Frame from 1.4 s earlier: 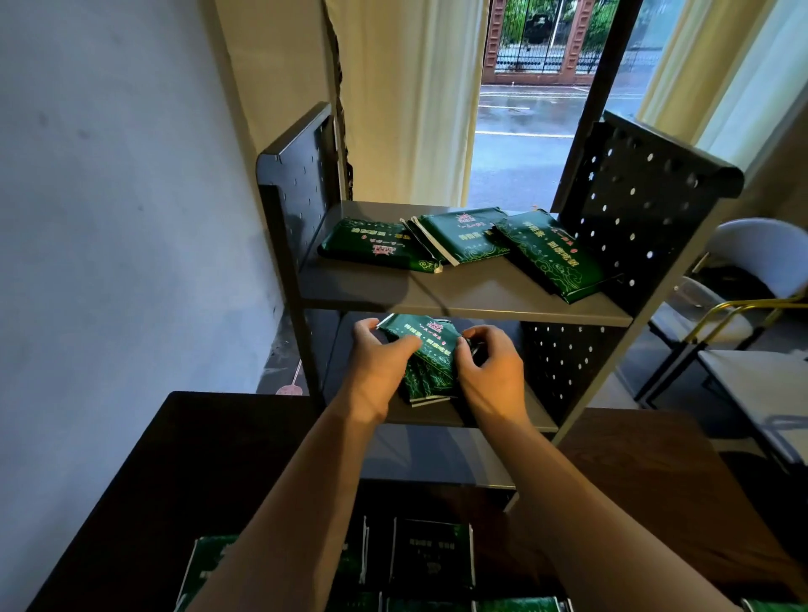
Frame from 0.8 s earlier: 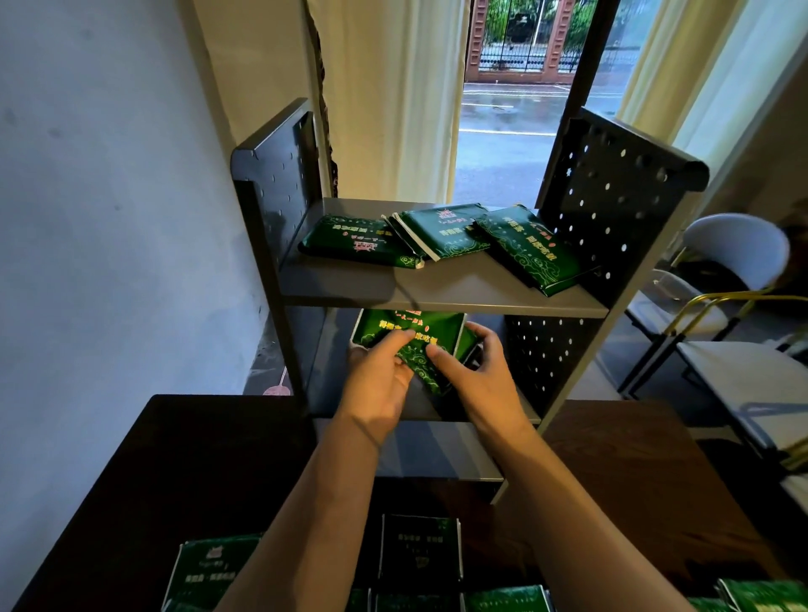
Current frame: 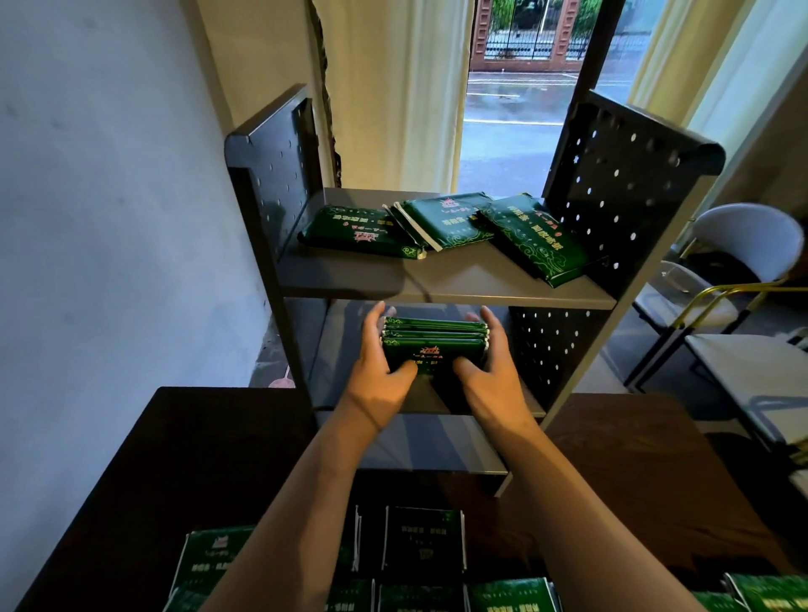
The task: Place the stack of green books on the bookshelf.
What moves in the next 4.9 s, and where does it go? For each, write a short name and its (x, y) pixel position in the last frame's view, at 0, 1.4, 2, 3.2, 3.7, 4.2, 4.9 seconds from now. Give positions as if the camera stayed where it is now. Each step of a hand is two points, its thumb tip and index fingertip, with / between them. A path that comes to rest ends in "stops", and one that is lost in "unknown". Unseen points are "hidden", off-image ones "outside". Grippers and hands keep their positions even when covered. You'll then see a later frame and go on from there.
stack of green packets: (433, 346) (428, 359) (382, 331) (379, 319) stops
stack of green packets: (444, 225) (444, 225) (444, 225) (444, 225) (444, 225) (452, 219) (419, 220)
left hand: (405, 363)/(381, 307) (419, 386)/(419, 383) (376, 358)/(386, 360) (385, 369)/(395, 360) (418, 207)/(404, 147) (454, 231)/(415, 191) (390, 208)/(378, 169)
right hand: (458, 361)/(481, 309) (487, 357)/(489, 343) (431, 330)/(426, 326) (430, 371)/(420, 365) (511, 224)/(533, 157) (494, 247)/(525, 172) (447, 193)/(448, 175)

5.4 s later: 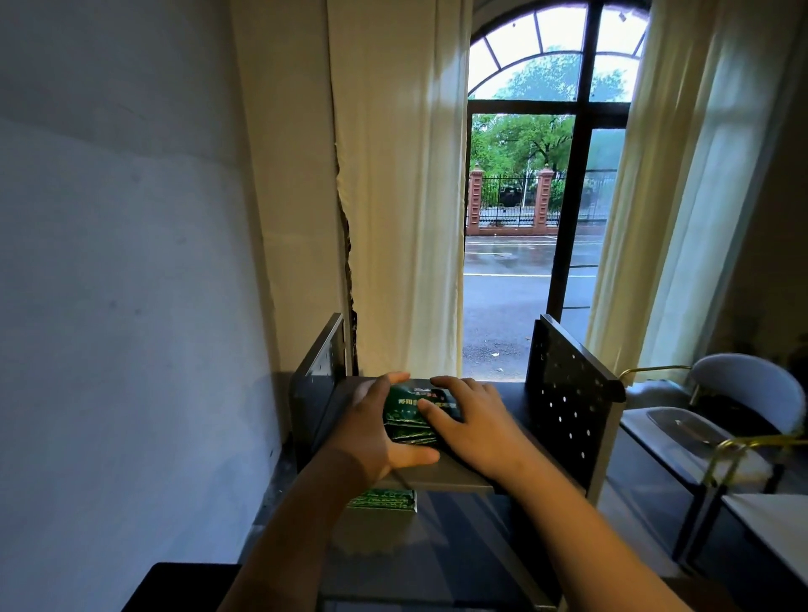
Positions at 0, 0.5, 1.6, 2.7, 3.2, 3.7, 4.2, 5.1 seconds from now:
stack of green packets: (417, 411) (414, 405) (422, 403) (427, 396) (423, 389) (418, 395) (425, 397) (393, 389)
left hand: (430, 454)/(410, 376) (435, 444)/(405, 376) (422, 444)/(404, 360) (400, 419)/(371, 359) (393, 399)/(361, 352) (389, 390)/(378, 390) (407, 400)/(403, 399) (436, 432)/(414, 440)
right hand: (424, 401)/(430, 377) (429, 403)/(429, 382) (429, 419)/(431, 360) (451, 410)/(471, 334) (455, 396)/(471, 344) (452, 396)/(458, 397) (465, 379)/(468, 385) (437, 379)/(435, 390)

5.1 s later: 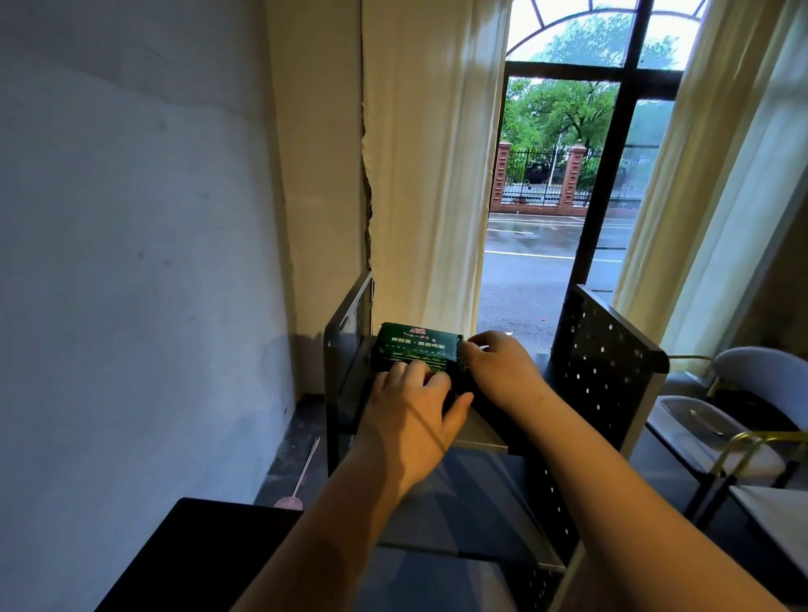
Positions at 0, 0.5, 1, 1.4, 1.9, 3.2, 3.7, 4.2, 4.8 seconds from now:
stack of green packets: (418, 350) (398, 344) (399, 344) (399, 347) (399, 347) hidden hidden hidden hidden
left hand: (464, 391)/(439, 399) (450, 387)/(430, 392) (433, 386)/(426, 389) (441, 412)/(443, 391) outside outside outside outside outside
right hand: (465, 342)/(461, 352) (440, 339)/(441, 352) (439, 344)/(446, 340) (461, 387)/(454, 392) (472, 596)/outside outside outside outside outside

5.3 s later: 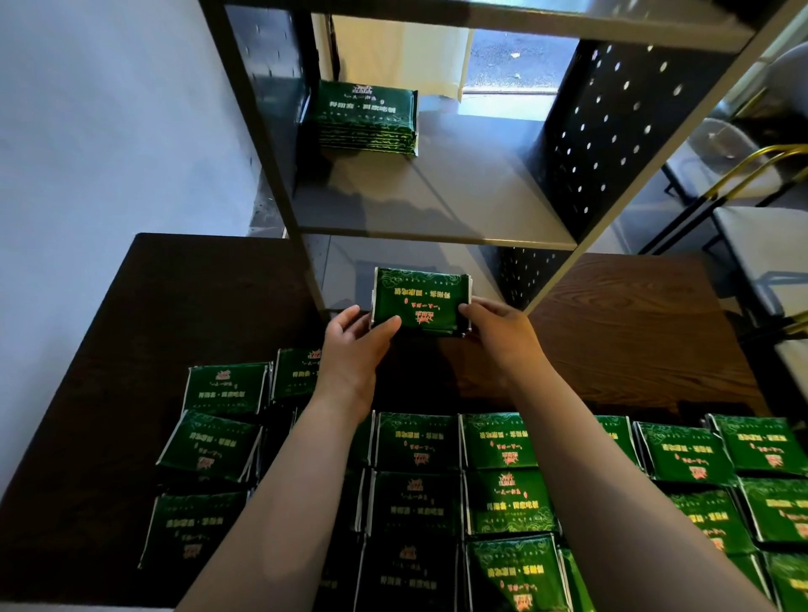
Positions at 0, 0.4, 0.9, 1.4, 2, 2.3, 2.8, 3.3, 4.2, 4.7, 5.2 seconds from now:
stack of green packets: (420, 302) (411, 288) (409, 285) (401, 283) (368, 238) (365, 232) (375, 249) stops
stack of green packets: (615, 437) (615, 437) (615, 437) (615, 437) (615, 437) (615, 437) (615, 437) (615, 437) (596, 443) (590, 391) (585, 391)
left hand: (398, 322)/(364, 308) (381, 311)/(358, 302) (387, 316)/(395, 320) (365, 316)/(385, 316) (352, 265)/(367, 264) (350, 251)/(365, 251) (431, 302)/(440, 297) (546, 366)/(554, 367) (579, 455)/(564, 419) (565, 405)/(574, 369) (560, 406)/(569, 365)
right hand: (461, 306)/(457, 299) (447, 295)/(447, 292) (455, 296)/(444, 289) (442, 295)/(436, 285) (404, 252)/(397, 260) (399, 243)/(399, 240) (452, 306)/(446, 298) (578, 376)/(569, 361) (598, 456)/(579, 414) (588, 410)/(583, 373) (590, 406)/(585, 377)

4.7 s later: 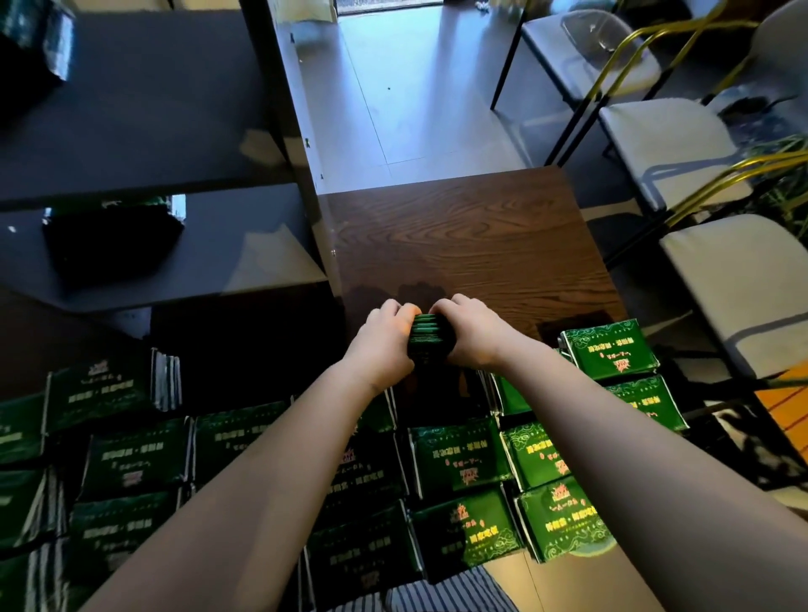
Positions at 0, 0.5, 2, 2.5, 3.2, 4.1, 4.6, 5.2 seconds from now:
stack of green packets: (429, 338) (421, 340) (107, 289) (105, 288) (75, 205) (56, 216) stops
left hand: (411, 357)/(419, 315) (405, 360)/(410, 312) (77, 309)/(93, 309) (70, 325)/(105, 314) (41, 210)/(62, 205) (84, 217)/(92, 211) (195, 300)/(201, 291) (373, 315)/(370, 312)
right hand: (435, 358)/(431, 317) (434, 353)/(429, 322) (199, 280)/(208, 277) (199, 273)/(203, 271) (166, 163)/(165, 159) (182, 195)/(175, 198) (212, 291)/(203, 305) (360, 318)/(344, 319)

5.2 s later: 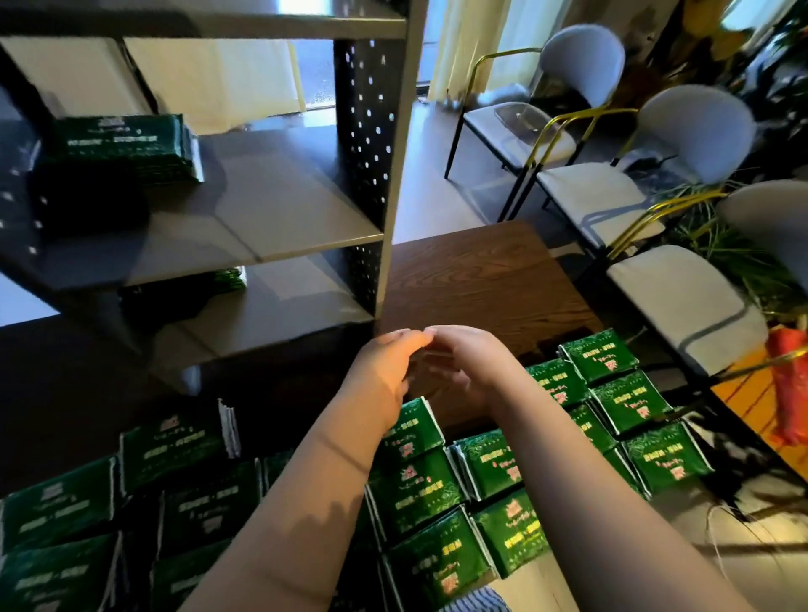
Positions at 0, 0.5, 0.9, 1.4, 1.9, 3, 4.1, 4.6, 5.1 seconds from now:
stack of green packets: (553, 382) (553, 382) (535, 390) (516, 366) (498, 368) (318, 351) (312, 311) (309, 289) (308, 258)
left hand: (432, 337)/(431, 335) (531, 371)/(488, 356) (535, 404)/(498, 375) (515, 388)/(492, 351) (486, 381)/(472, 343) (298, 375)/(278, 353) (267, 318)/(262, 318) (278, 294)/(278, 301) (287, 256)/(289, 264)
right hand: (425, 340)/(415, 341) (529, 369)/(516, 335) (540, 395)/(510, 363) (524, 380)/(503, 340) (519, 382)/(498, 346) (347, 373)/(351, 343) (372, 317)/(352, 329) (348, 304)/(339, 305) (323, 269)/(317, 263)

